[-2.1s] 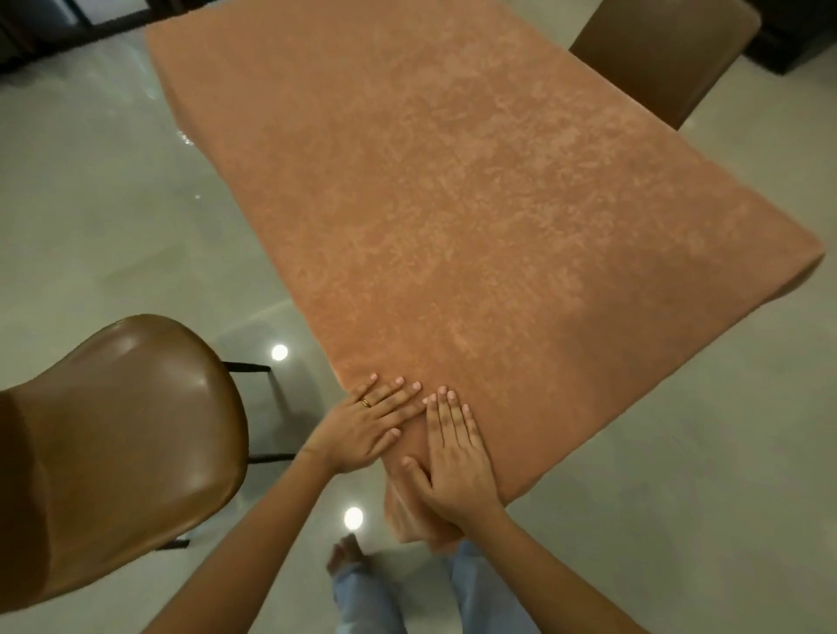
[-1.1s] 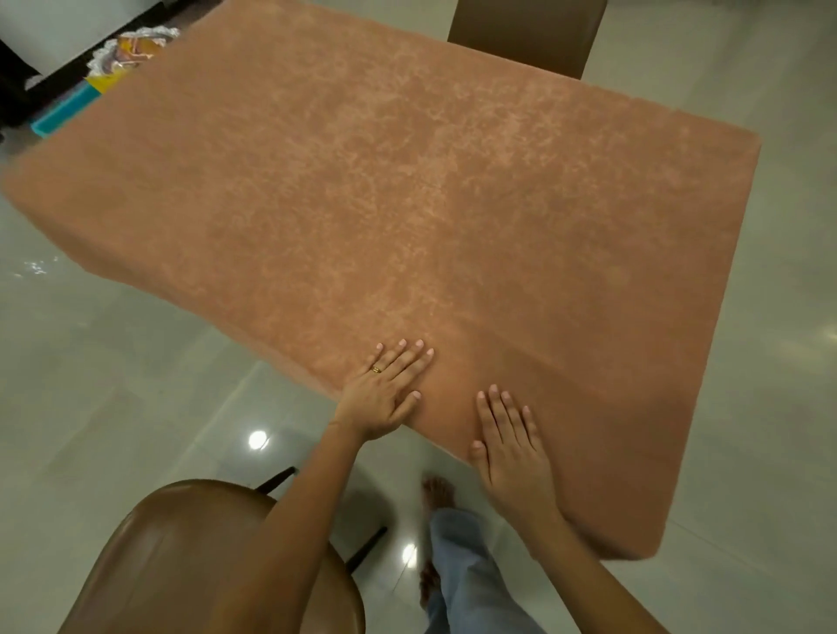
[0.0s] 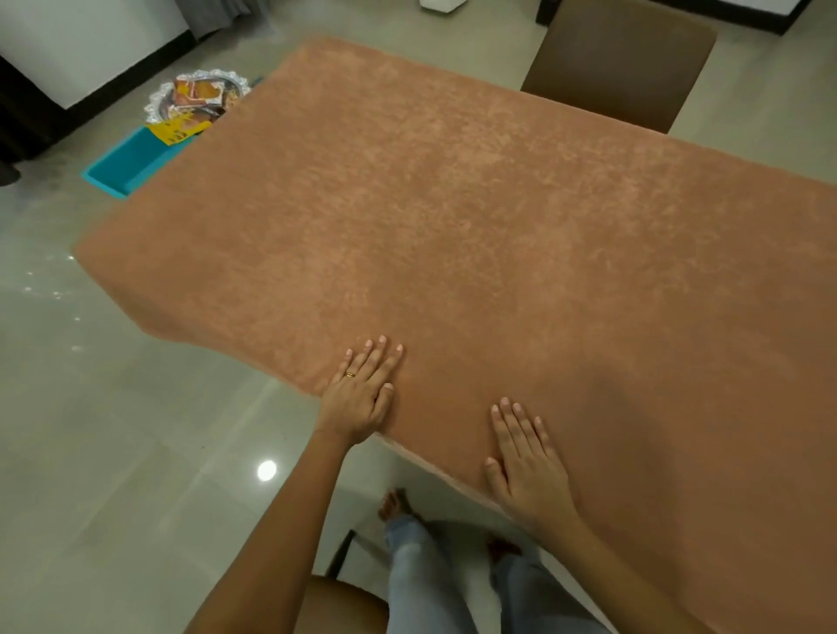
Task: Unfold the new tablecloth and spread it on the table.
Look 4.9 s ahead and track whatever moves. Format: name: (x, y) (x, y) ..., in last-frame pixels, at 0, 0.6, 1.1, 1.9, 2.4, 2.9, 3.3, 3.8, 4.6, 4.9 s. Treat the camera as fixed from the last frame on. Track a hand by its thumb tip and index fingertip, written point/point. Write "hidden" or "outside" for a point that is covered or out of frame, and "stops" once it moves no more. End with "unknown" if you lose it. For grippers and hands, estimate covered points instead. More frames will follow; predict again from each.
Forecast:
left hand: (387, 381)/(395, 345) (343, 347)/(350, 314) (280, 318)/(287, 288) (147, 244)/(163, 220) (111, 229)/(122, 207) (102, 195)/(106, 189) (128, 194)/(130, 187) (171, 136)/(176, 136) (247, 91)/(243, 84) (261, 95)/(250, 77)
right hand: (487, 453)/(499, 409) (384, 397)/(407, 359) (332, 344)/(354, 313) (270, 331)/(291, 302) (110, 248)/(129, 226) (124, 215)/(128, 194) (150, 186)/(150, 169) (194, 157)/(192, 138) (252, 90)/(254, 78) (287, 68)/(284, 58)

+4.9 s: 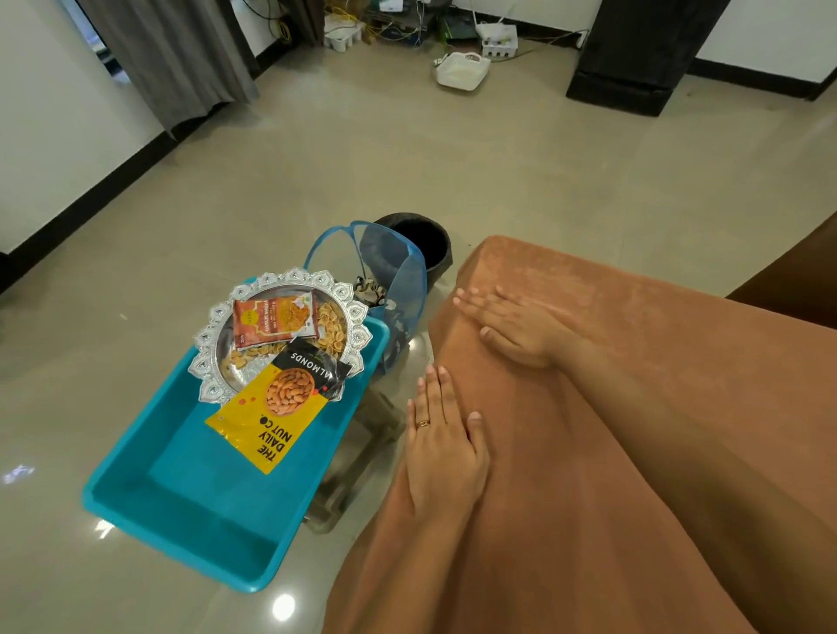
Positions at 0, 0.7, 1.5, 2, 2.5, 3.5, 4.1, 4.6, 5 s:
left hand: (470, 411)/(437, 368) (470, 411)/(437, 368) outside/(326, 616) outside outside outside outside outside outside
right hand: (482, 329)/(461, 300) (490, 291)/(493, 265) (464, 366)/(458, 326) outside outside outside outside outside outside

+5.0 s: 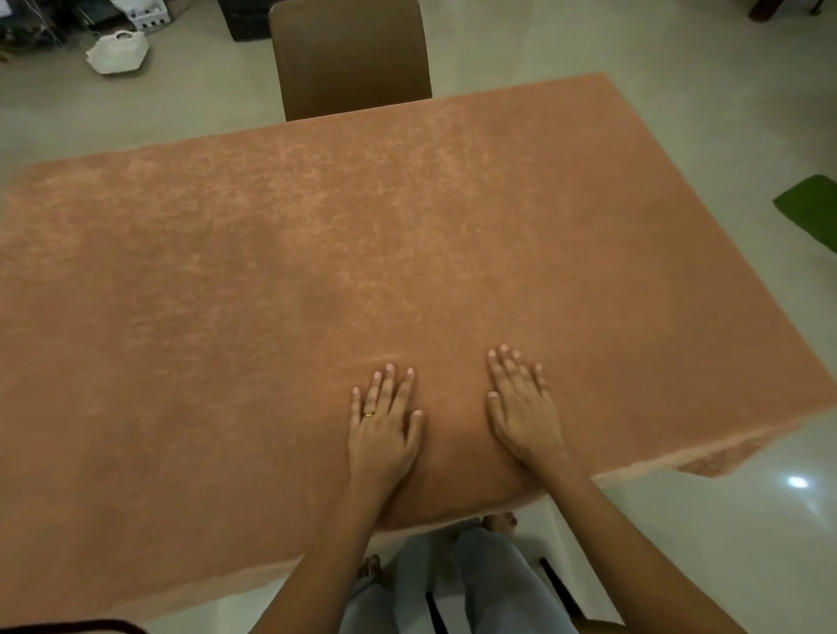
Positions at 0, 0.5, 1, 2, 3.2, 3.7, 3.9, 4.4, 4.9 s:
left hand: (415, 413)/(405, 374) (510, 381)/(494, 344) (505, 365)/(459, 339) (705, 359)/(664, 333) (743, 370)/(696, 364) (754, 376)/(712, 366) (757, 365)/(712, 360) (730, 305)/(690, 310) (699, 238)/(656, 252)
right hand: (496, 393)/(499, 357) (527, 387)/(521, 350) (657, 335)/(666, 308) (716, 358)/(706, 321) (777, 351)/(739, 321) (730, 301)/(693, 285) (720, 270)/(679, 255) (708, 273)/(670, 266) (670, 218)/(635, 216)

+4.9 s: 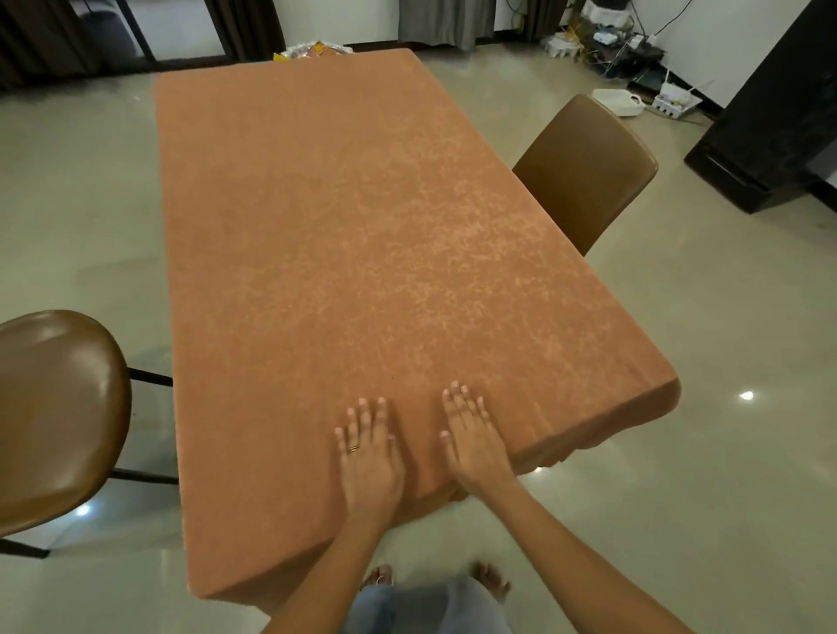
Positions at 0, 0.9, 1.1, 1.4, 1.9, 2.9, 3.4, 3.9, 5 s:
left hand: (395, 434)/(383, 401) (494, 391)/(464, 368) (540, 370)/(504, 350) (537, 375)/(501, 355) (589, 366)/(548, 364) (605, 337)/(572, 352) (576, 286)/(550, 303) (566, 284)/(546, 304) (500, 191)/(480, 204)
right hand: (442, 432)/(444, 399) (547, 376)/(539, 346) (551, 381)/(540, 353) (622, 354)/(611, 325) (616, 374)/(589, 350) (583, 284)/(551, 275) (575, 292)/(544, 291) (523, 206)/(490, 204) (502, 182)/(476, 188)

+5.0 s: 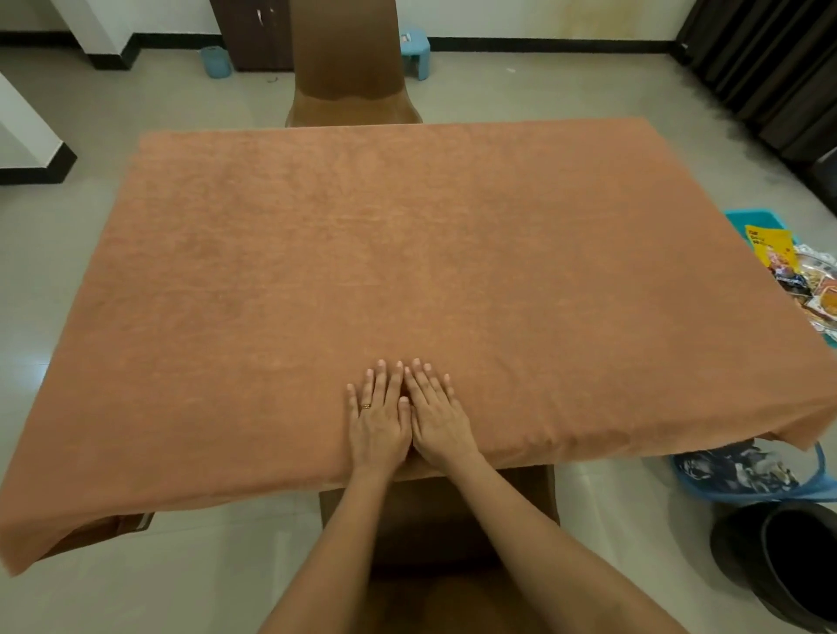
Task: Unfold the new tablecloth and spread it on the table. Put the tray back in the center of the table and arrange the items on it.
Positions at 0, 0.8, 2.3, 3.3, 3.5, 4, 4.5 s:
ornate silver tray: (815, 290) (815, 290) (815, 290) (819, 293) (817, 291) outside (801, 151)
yellow almond packet: (778, 260) (778, 260) (778, 260) (778, 260) (778, 260) (805, 207) (718, 124)
red-orange snack packet: (827, 301) (827, 301) (827, 301) (827, 301) (827, 301) outside (828, 151)
handful of loose nuts: hidden hidden hidden (804, 309) (804, 309) outside (796, 178)
left hand: (401, 400)/(391, 370) (477, 392)/(442, 363) (735, 329)/(705, 307) (796, 307)/(758, 277) (789, 305)/(757, 273) (835, 250)/(799, 215) (768, 182)/(721, 142)
right hand: (413, 402)/(415, 365) (651, 372)/(647, 345) (812, 340)/(802, 314) outside outside outside outside

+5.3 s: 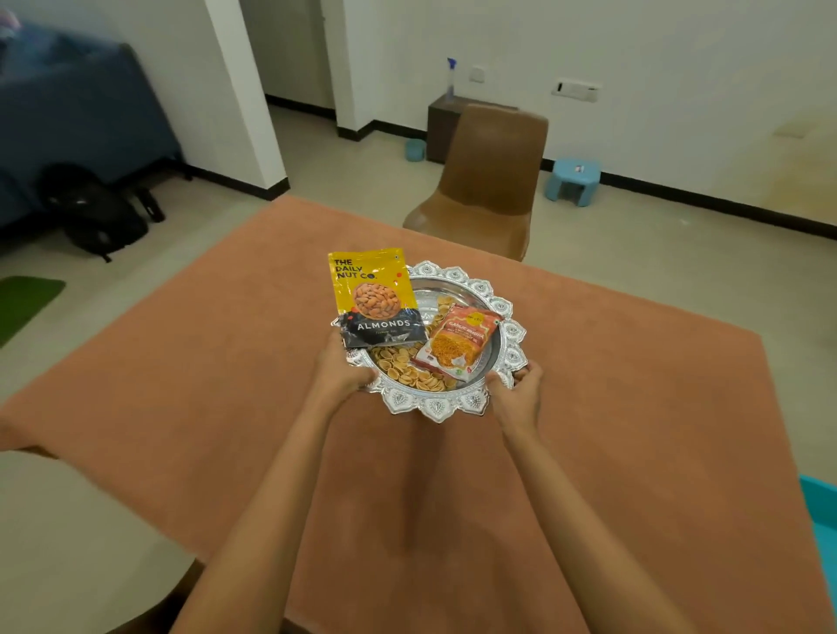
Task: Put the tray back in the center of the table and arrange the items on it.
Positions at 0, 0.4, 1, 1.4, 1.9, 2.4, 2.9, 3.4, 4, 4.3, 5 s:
yellow almond packet: (375, 299) (369, 300) (358, 267) (462, 267) (565, 435) (566, 423) stops
red-orange snack packet: (458, 342) (449, 338) (465, 310) (595, 331) (644, 484) (650, 480) stops
handful of loose nuts: (407, 370) (408, 367) (408, 367) (408, 367) (408, 367) (408, 367) (408, 367) (417, 363) (428, 358) (425, 315) (425, 326)
left hand: (376, 376)/(358, 335) (368, 338)/(335, 333) (331, 301)/(331, 295) (437, 311)/(433, 295) (543, 451)/(539, 436) (579, 381)/(572, 360) (361, 334)/(366, 312) (354, 346)/(360, 312) (351, 307)/(368, 297) (394, 300)/(425, 287) (399, 309)/(427, 291)
right hand: (491, 376)/(517, 365) (479, 342)/(512, 334) (462, 319)/(473, 299) (579, 337)/(585, 325) (640, 491)/(651, 486) (645, 390)/(666, 378) (423, 317)/(446, 297) (367, 353)/(369, 349) (411, 299)/(414, 314) (428, 295)/(422, 305) (424, 292)/(411, 288)

